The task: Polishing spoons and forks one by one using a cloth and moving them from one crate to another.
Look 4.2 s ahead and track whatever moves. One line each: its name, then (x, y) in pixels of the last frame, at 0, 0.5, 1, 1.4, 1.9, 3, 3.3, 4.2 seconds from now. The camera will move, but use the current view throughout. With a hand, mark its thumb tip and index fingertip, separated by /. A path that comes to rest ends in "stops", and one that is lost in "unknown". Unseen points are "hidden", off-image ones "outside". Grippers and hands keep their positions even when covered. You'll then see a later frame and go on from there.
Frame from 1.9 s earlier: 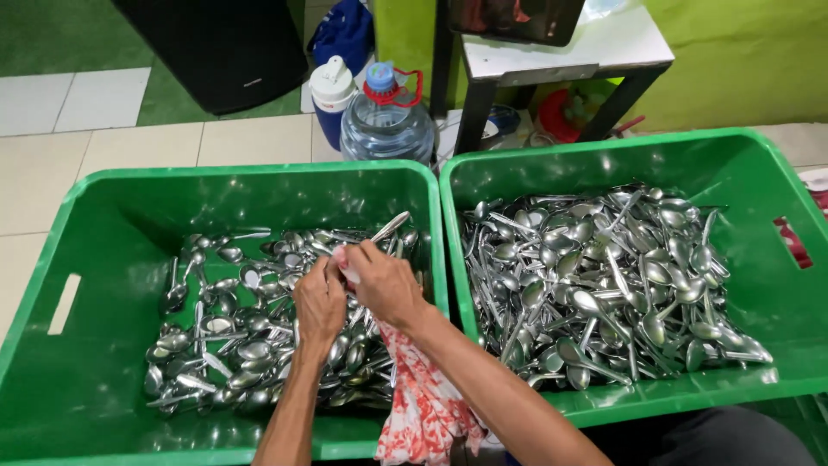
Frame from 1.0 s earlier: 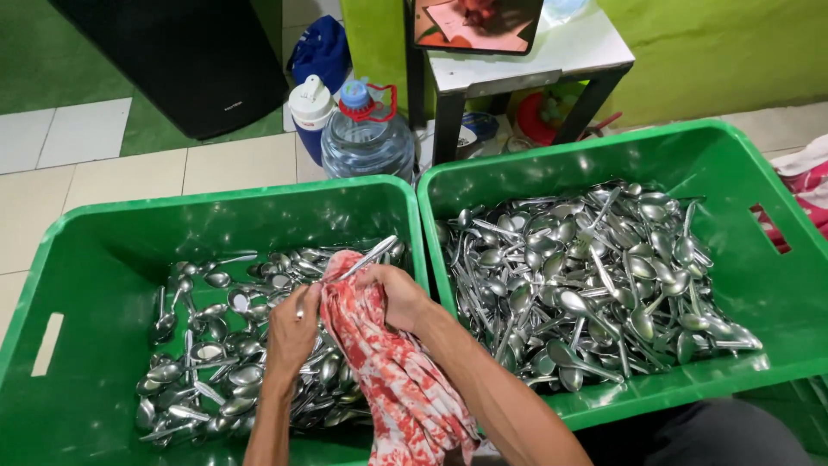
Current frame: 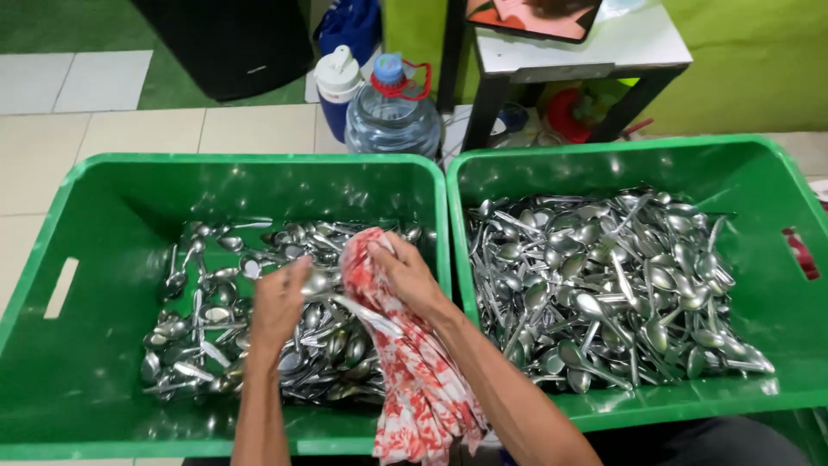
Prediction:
steel spoon: (347, 298) (336, 289) (325, 263) (380, 217) (334, 240) (369, 265) (370, 262) (345, 236)
left hand: (306, 259)/(314, 291) (307, 257)/(304, 293) (292, 251)/(309, 262) (374, 281)/(366, 308) (329, 247)/(354, 252) (356, 276)/(373, 285) (358, 279)/(374, 277) (341, 271)/(351, 253)
right hand: (364, 247)/(360, 253) (335, 301)/(345, 310) (353, 278)/(349, 296) (389, 238)/(383, 253) (341, 274)/(350, 291) (388, 231)/(392, 233) (400, 226)/(398, 220) (417, 234)/(410, 232)

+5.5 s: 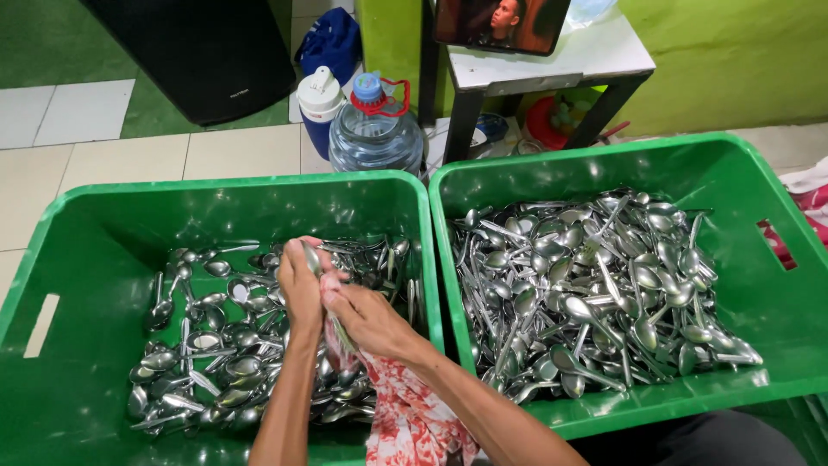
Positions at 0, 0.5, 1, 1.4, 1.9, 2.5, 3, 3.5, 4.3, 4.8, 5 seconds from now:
red and white floral cloth: (409, 404) (413, 398) (408, 412) (407, 390) (402, 395) (405, 393) (415, 395) (418, 379) (412, 411) (408, 423) (399, 409)
steel spoon: (326, 295) (348, 308) (307, 297) (322, 288) (327, 286) (311, 269) (357, 263) (369, 276) (340, 283) (300, 295) (302, 303)
left hand: (287, 244)/(320, 243) (316, 246)/(348, 244) (263, 253)/(286, 251) (277, 257)/(283, 251) (303, 251)/(311, 249) (299, 260)/(319, 258) (355, 282)/(366, 300) (372, 283)/(374, 273) (318, 257)/(341, 248) (253, 258)/(272, 250) (263, 254)/(274, 241)
right hand: (327, 303)/(341, 324) (352, 265)/(353, 253) (333, 328)/(317, 311) (352, 268)/(358, 284) (338, 311)/(345, 324) (339, 313)/(333, 299) (366, 264)/(352, 250) (383, 253)/(387, 243) (340, 291)/(338, 289) (324, 325)/(322, 316) (322, 326)/(332, 324)

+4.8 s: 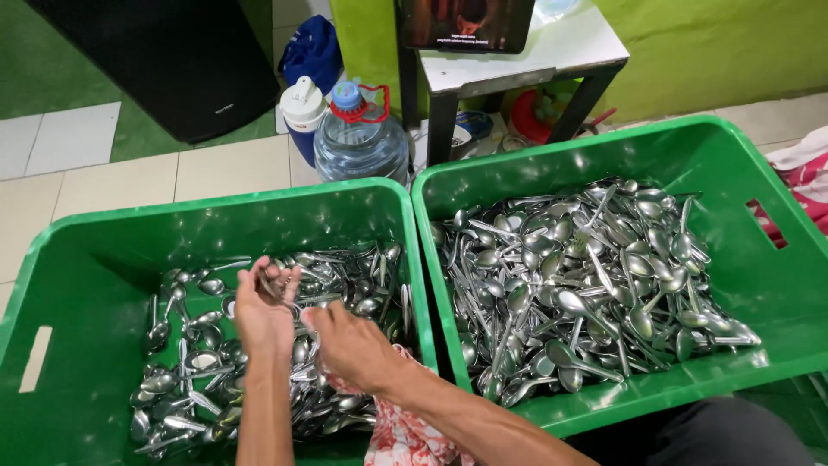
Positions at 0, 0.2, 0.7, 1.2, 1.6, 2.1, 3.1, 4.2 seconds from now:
red and white floral cloth: (408, 427) (398, 414) (398, 427) (386, 408) (395, 366) (390, 376) (408, 402) (407, 383)
steel spoon: (292, 306) (295, 313) (308, 306) (298, 307) (312, 333) (310, 339) (368, 311) (333, 284)
left hand: (243, 271)/(263, 262) (253, 266)/(264, 252) (276, 274)/(283, 274) (265, 268)/(277, 248) (281, 280)/(299, 279) (298, 273)/(312, 271) (351, 280)/(351, 290) (334, 302)/(345, 295)
right hand: (319, 333)/(316, 325) (315, 335)/(326, 333) (320, 327)/(306, 302) (321, 316)/(328, 332) (358, 272)/(351, 263) (336, 297)/(339, 288) (360, 262)/(367, 262) (374, 268)/(370, 254)

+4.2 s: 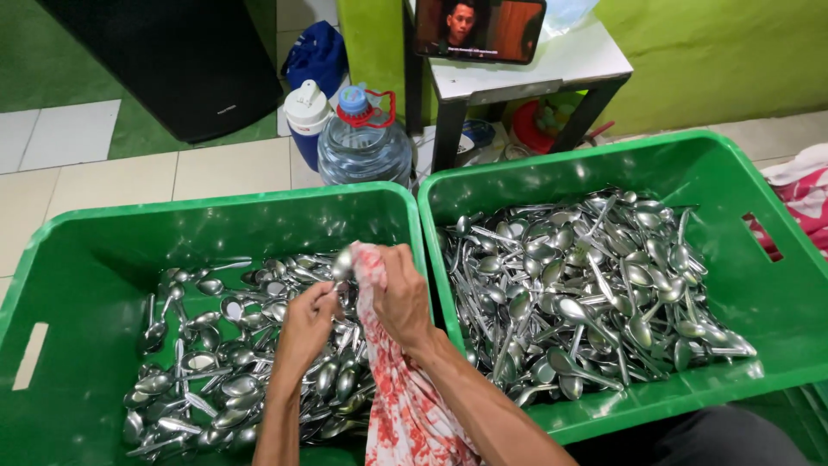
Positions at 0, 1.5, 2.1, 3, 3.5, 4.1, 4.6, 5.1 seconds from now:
red and white floral cloth: (405, 388) (388, 404) (398, 431) (395, 451) (396, 429) (389, 401) (397, 400) (395, 415)
steel spoon: (331, 289) (309, 329) (426, 327) (645, 325) stops
steel spoon: hidden hidden hidden hidden hidden (306, 307) (320, 312) (319, 328)
left hand: (333, 306)/(344, 300) (284, 275)/(295, 258) (183, 292)/(188, 292) (332, 301)/(323, 289) (301, 268)/(297, 270) (288, 323)/(292, 316) (306, 324)/(318, 319) (303, 351)/(318, 354)
right hand: (373, 273)/(370, 259) (314, 339)/(322, 348) (324, 358)/(328, 360) (331, 384)/(336, 358) (334, 368)/(340, 359) (345, 306)/(338, 290) (335, 288)/(330, 276) (317, 305)/(318, 293)

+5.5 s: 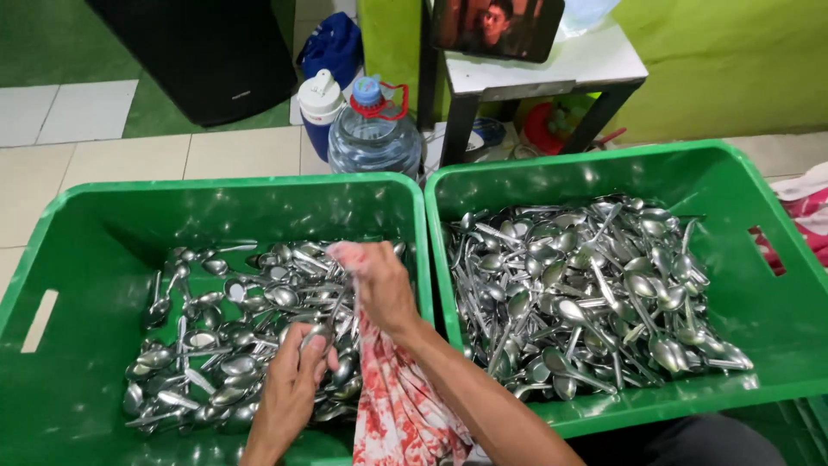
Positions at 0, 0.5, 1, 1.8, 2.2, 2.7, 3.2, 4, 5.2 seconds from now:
red and white floral cloth: (399, 388) (404, 370) (406, 390) (406, 402) (402, 406) (404, 400) (411, 396) (410, 385) (404, 396)
steel spoon: (331, 317) (357, 301) (339, 315) (338, 296) (320, 303) (323, 307) (299, 333) (357, 243) (338, 300)
left hand: (318, 336)/(327, 348) (354, 332)/(344, 318) (318, 335)/(325, 330) (319, 333)/(328, 347) (294, 336)/(302, 312) (292, 324)/(303, 338) (254, 341)/(270, 337) (389, 352)/(383, 333) (325, 317)/(346, 321)
right hand: (355, 260)/(349, 255) (374, 255)/(377, 248) (360, 280)/(346, 265) (339, 285)/(337, 277) (338, 286)/(337, 283) (348, 274)/(341, 272) (342, 299)/(339, 300) (358, 270)/(357, 277) (355, 282)/(350, 274)

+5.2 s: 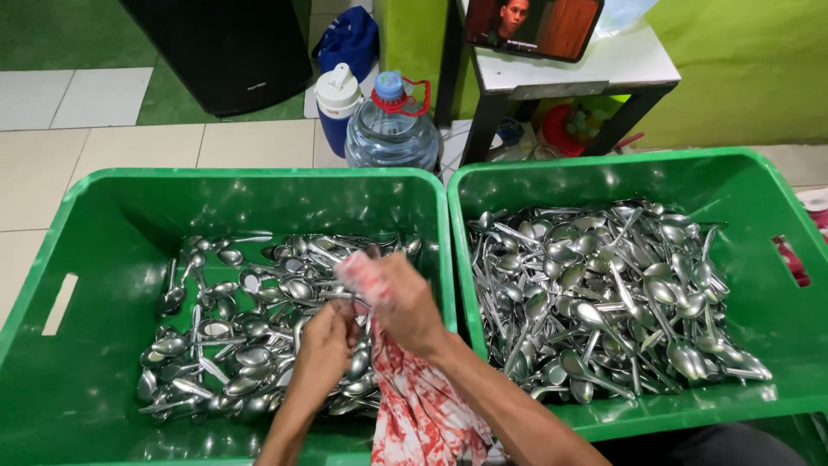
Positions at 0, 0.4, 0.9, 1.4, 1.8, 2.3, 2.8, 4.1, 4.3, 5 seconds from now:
red and white floral cloth: (418, 395) (420, 398) (419, 407) (423, 396) (420, 394) (421, 401) (421, 407) (411, 375) (411, 388) (408, 407)
steel spoon: (354, 295) (359, 298) (347, 314) (337, 298) (352, 302) (356, 307) (341, 319) (373, 301) (361, 292) (309, 316)
left hand: (341, 312)/(361, 316) (343, 313)/(359, 331) (343, 319)/(353, 333) (335, 309)/(349, 318) (347, 316)/(363, 331) (341, 328)/(354, 333) (329, 342)/(338, 327) (366, 318)/(377, 336) (363, 313)/(366, 344) (254, 286)/(279, 274)
right hand: (373, 279)/(368, 270) (364, 276)/(363, 265) (362, 279)/(364, 276) (397, 268)/(395, 275) (390, 272)/(385, 267) (367, 280)/(365, 274) (367, 288)/(356, 283) (396, 247)/(378, 271) (361, 279)/(359, 269) (334, 310)/(335, 311)

